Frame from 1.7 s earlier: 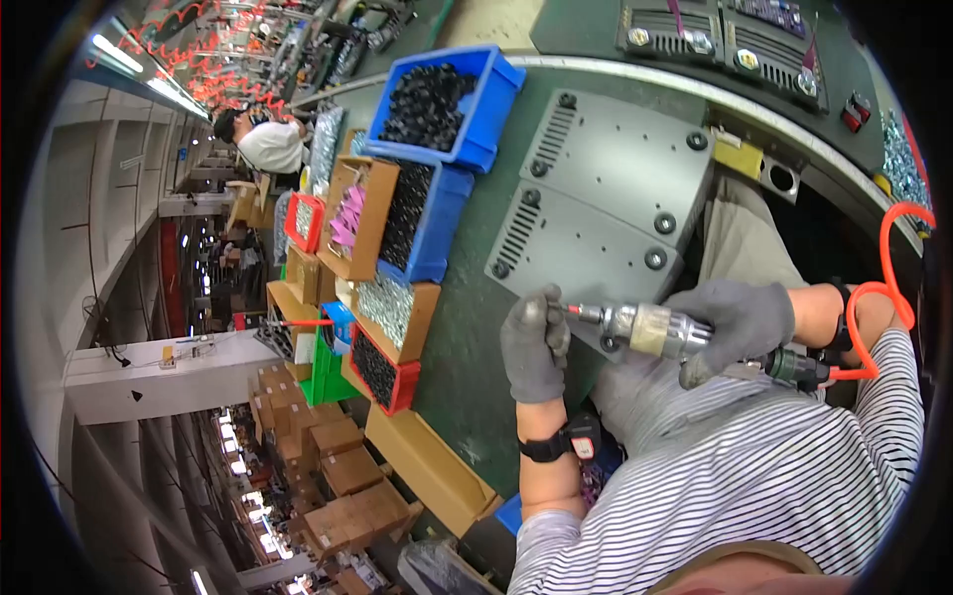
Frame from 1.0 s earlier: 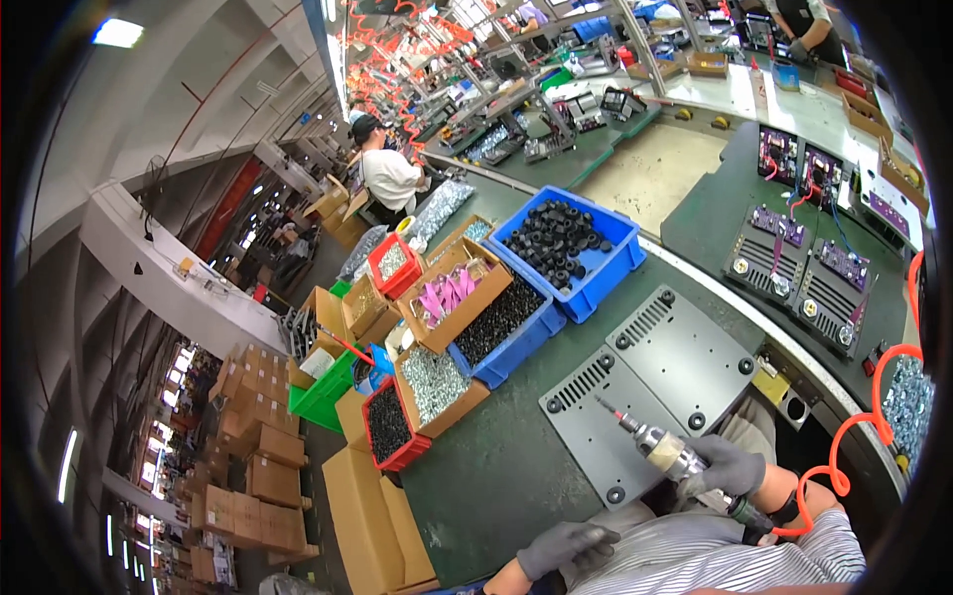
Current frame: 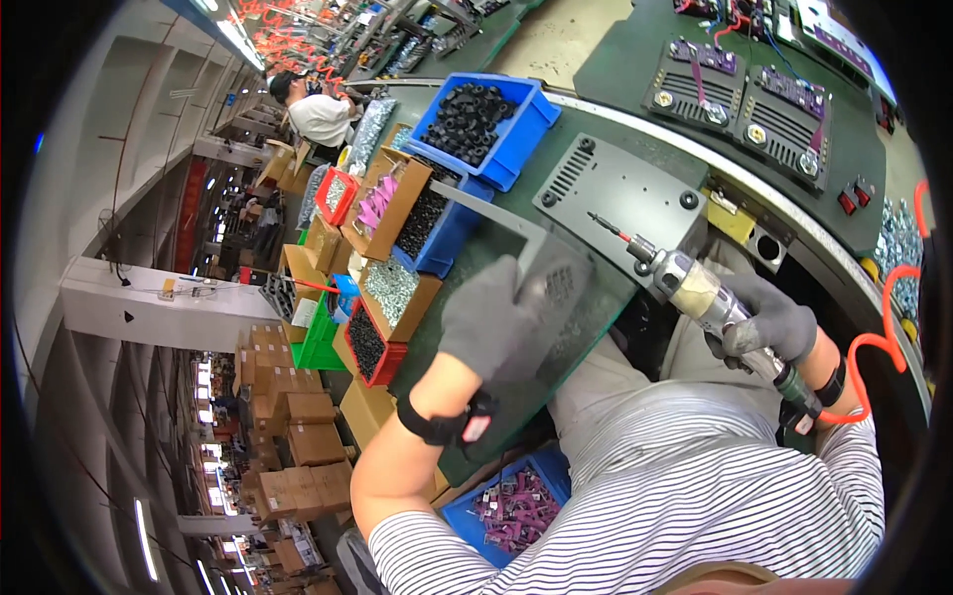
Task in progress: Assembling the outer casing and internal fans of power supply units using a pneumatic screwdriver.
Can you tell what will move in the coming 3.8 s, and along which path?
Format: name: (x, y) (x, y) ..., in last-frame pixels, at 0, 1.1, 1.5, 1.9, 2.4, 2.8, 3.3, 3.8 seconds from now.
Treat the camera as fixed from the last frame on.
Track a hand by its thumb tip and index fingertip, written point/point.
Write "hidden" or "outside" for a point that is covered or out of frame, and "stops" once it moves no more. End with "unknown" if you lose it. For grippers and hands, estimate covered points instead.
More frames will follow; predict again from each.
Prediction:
pneumatic screwdriver: (718, 309) (672, 319) (722, 322) (790, 319) (812, 283) (782, 225) stops
gray L-shaped metal casing: (533, 268) (539, 278) (555, 295) (553, 317) (535, 313) (520, 306) (505, 327) (514, 332)
gray L-shaped metal casing: (625, 196) (625, 196) (625, 196) (625, 196) (625, 196) (625, 196) (640, 205) (557, 237)
left hand: (541, 284)/(511, 287) (554, 275)/(517, 274) (437, 265)/(448, 260) (547, 462)/(533, 383) (543, 387)/(524, 372) (451, 392)/(428, 382) (466, 420)/(416, 381) (524, 396)/(510, 376)
right hand: (732, 349)/(700, 321) (663, 353)/(659, 339) (715, 383)/(712, 333) (786, 349)/(785, 331) (802, 253)/(794, 273) (755, 280)/(731, 302) (725, 261)/(704, 257) (684, 199)/(679, 136)

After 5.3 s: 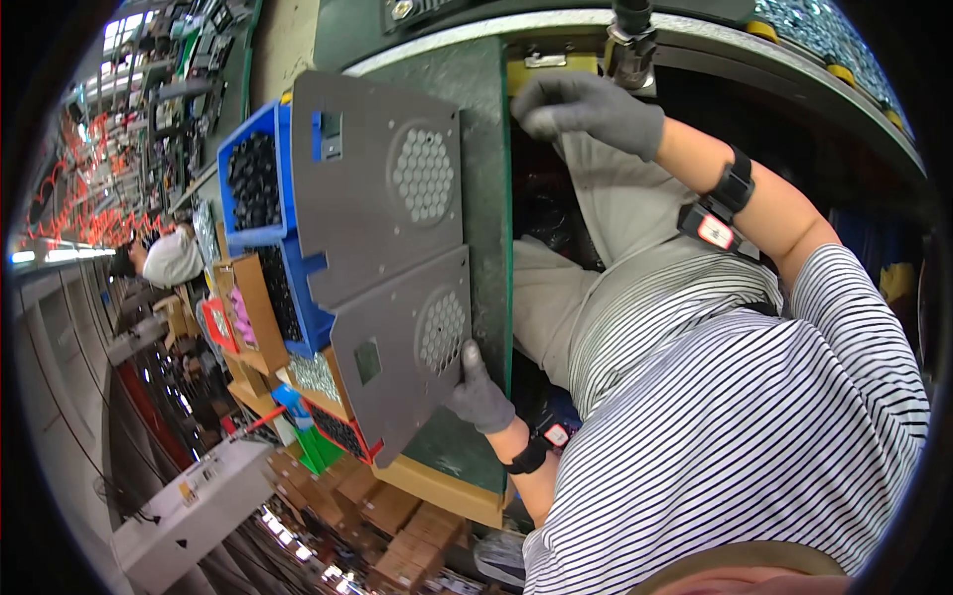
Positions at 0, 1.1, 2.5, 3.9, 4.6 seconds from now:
gray L-shaped metal casing: (380, 178) (380, 178) (389, 198) (382, 169) (369, 180)
left hand: (472, 336)/(422, 330) (351, 430)/(331, 409) (358, 124)/(336, 177) (349, 122)/(336, 161) (261, 140)/(284, 142)

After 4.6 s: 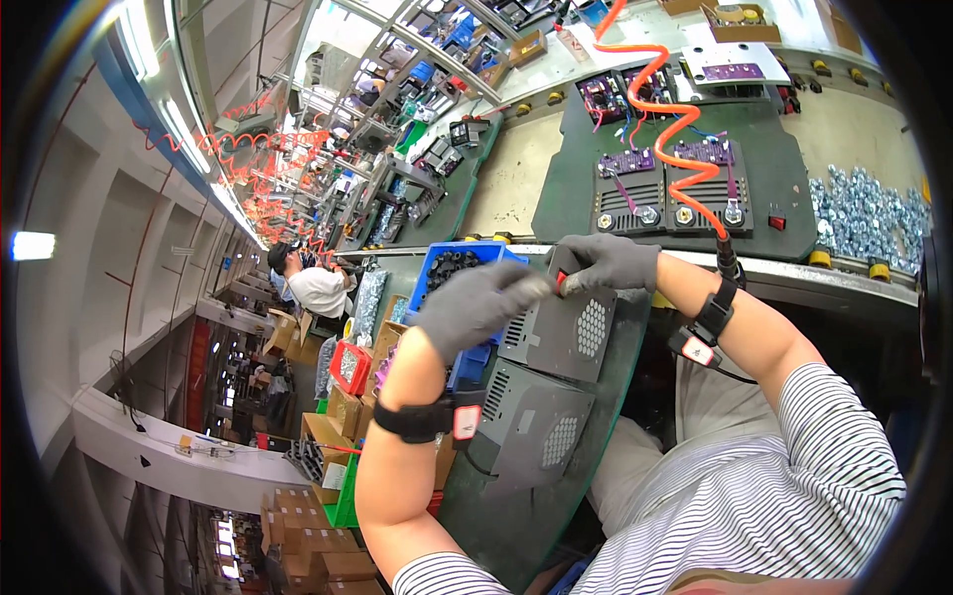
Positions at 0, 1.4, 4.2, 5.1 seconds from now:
red rocker switch: (776, 223) (631, 369) (520, 410) (520, 410)
left hand: (541, 280)/(535, 283) (522, 455)/(503, 441) outside outside/(312, 587)
right hand: (566, 295)/(558, 273) (640, 387)/(624, 352) (895, 318)/(897, 150) (770, 238)/(745, 154)

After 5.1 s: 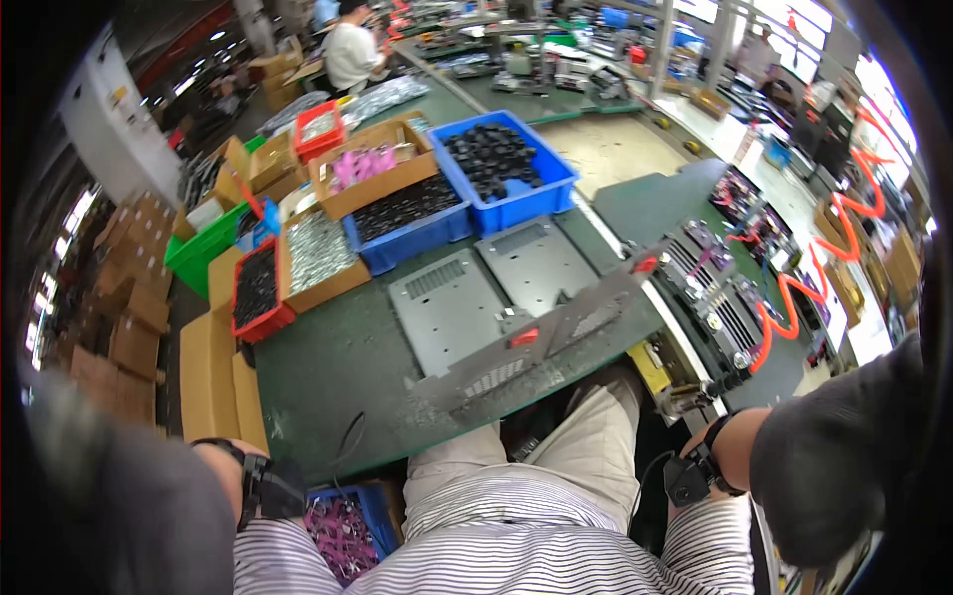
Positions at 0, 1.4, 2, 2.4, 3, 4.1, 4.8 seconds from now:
black cooling fan: hidden hidden (189, 369) (344, 316) (536, 261) stops
black cooling fan: hidden hidden (192, 380) (339, 337) (450, 322) stops
left hand: (144, 529)/(89, 430) (271, 345)/(260, 356) (190, 375)/(187, 386) (304, 317)/(321, 322) (475, 248)/(461, 268) (410, 228)/(399, 228) (386, 199)/(395, 204)
right hand: (851, 417)/(885, 371) (599, 348)/(613, 323) (585, 360)/(599, 339) (586, 366)/(588, 353) (582, 376)/(583, 358) (578, 376)/(582, 360) (622, 422)/(618, 417)

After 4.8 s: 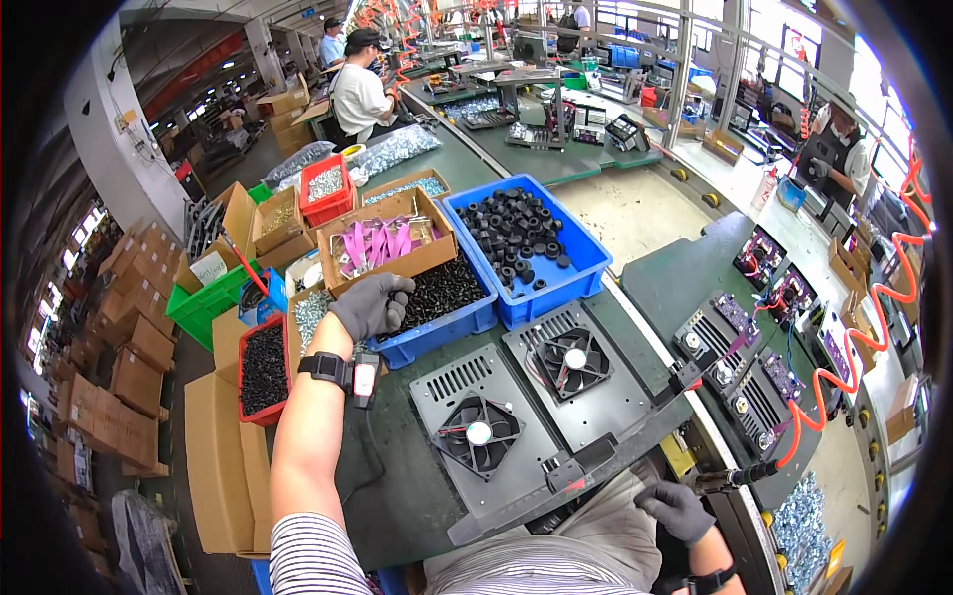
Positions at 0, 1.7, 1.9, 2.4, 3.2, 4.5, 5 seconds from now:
pneumatic screwdriver: (730, 479) (736, 516) (689, 541) (637, 551) (671, 570) (718, 488) (712, 481)
left hand: (403, 284)/(413, 288) (363, 455)/(362, 437) (374, 449)/(372, 436) (466, 538)/(478, 545) (607, 479)/(618, 484) (479, 368)/(467, 345) (534, 390)/(534, 364)
right hand: (648, 509)/(644, 503) (745, 535)/(729, 512) (697, 572)/(688, 538) (635, 562)/(617, 548) outside/(650, 571) (710, 532)/(705, 490) (708, 528)/(704, 485)

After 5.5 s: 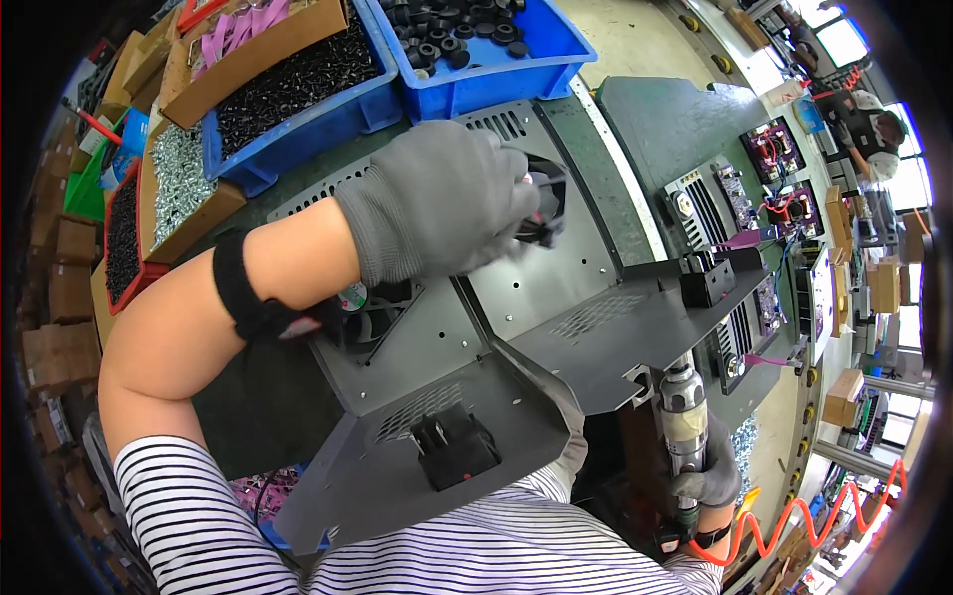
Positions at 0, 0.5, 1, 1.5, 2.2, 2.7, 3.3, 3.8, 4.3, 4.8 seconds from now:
pneumatic screwdriver: (685, 436) (695, 451) (696, 453) (696, 423) (674, 468) (558, 532) (585, 570) (600, 553) (563, 555) (564, 536)
black cooling fan: (536, 201) (586, 300) (588, 311) (578, 307) (549, 283) hidden hidden hidden hidden hidden
left hand: (500, 224)/(500, 198) (626, 261)/(603, 278) (627, 280)/(591, 291) (636, 278)/(613, 279) (387, 140)/(430, 137) (299, 232)/(350, 206) (218, 337)/(240, 326) (265, 468)/(292, 439) (477, 452)/(495, 443) (514, 441)/(528, 433)
right hand: (672, 487)/(669, 413) (680, 497)/(673, 429) (683, 500)/(676, 427) (675, 480)/(685, 405) (657, 532)/(650, 438) (531, 594)/(529, 506) outside/(574, 536) outside/(580, 532) outside/(548, 543) (549, 579)/(551, 524)

